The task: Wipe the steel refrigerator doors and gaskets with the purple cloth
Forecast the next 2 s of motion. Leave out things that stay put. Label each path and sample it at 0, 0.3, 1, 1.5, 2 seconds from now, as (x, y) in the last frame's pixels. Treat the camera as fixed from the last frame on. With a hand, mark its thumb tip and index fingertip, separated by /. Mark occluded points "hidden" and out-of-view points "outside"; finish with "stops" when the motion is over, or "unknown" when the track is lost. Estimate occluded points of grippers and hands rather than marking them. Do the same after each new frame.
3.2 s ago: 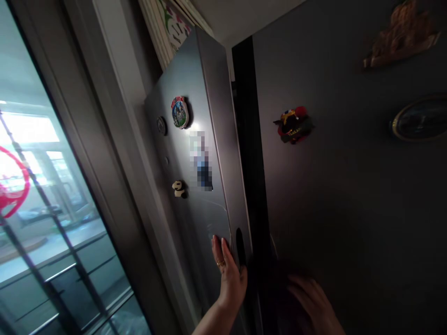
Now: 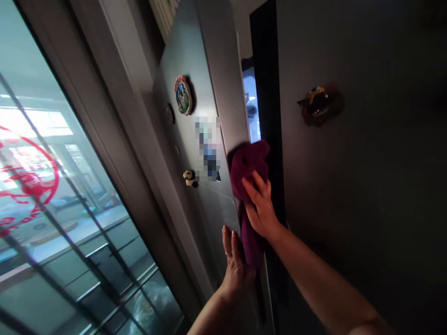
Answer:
purple cloth: (250, 181) (255, 250) (253, 239) (259, 254) hidden
steel refrigerator door with display panel: (210, 223) (206, 214) (208, 210) (209, 207) (206, 209)
left hand: (245, 255)/(231, 235) (235, 260)/(227, 235) (236, 257)/(229, 237) (244, 263)/(232, 239) (245, 259)/(231, 241)
right hand: (247, 200)/(236, 180) (254, 270)/(243, 263) (257, 262)/(244, 251) (256, 273)/(250, 254) unknown

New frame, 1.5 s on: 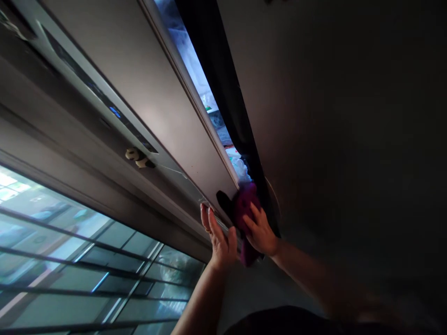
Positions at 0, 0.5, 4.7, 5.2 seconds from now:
steel refrigerator door with display panel: (175, 186) (172, 189) (172, 167) (166, 173)
left hand: (231, 226)/(209, 212) (233, 221)/(209, 214) (251, 229)/(257, 224) (249, 230)/(253, 229)

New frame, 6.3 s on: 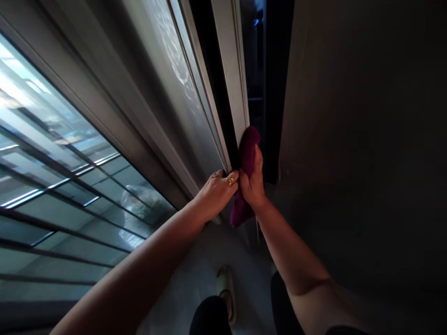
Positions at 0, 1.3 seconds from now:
purple cloth: (247, 163) (244, 207)
steel refrigerator door with display panel: (164, 70) (159, 79)
left hand: (235, 186)/(235, 188) (233, 202)/(233, 208)
right hand: (239, 172)/(254, 146) (239, 214)/(251, 197)

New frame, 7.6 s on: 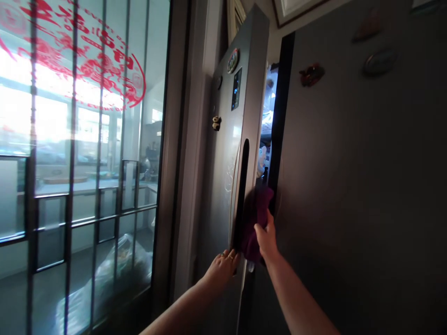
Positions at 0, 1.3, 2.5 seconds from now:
purple cloth: hidden (243, 214) (264, 171)
left hand: (230, 267)/(239, 256) (230, 275)/(237, 272) unknown

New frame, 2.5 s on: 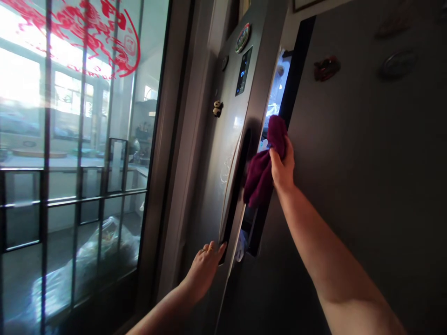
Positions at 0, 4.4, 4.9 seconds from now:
purple cloth: (265, 166) (254, 259) (244, 275)
right hand: (271, 150)/(283, 136) (255, 253)/(251, 244) (239, 248)/(247, 251)

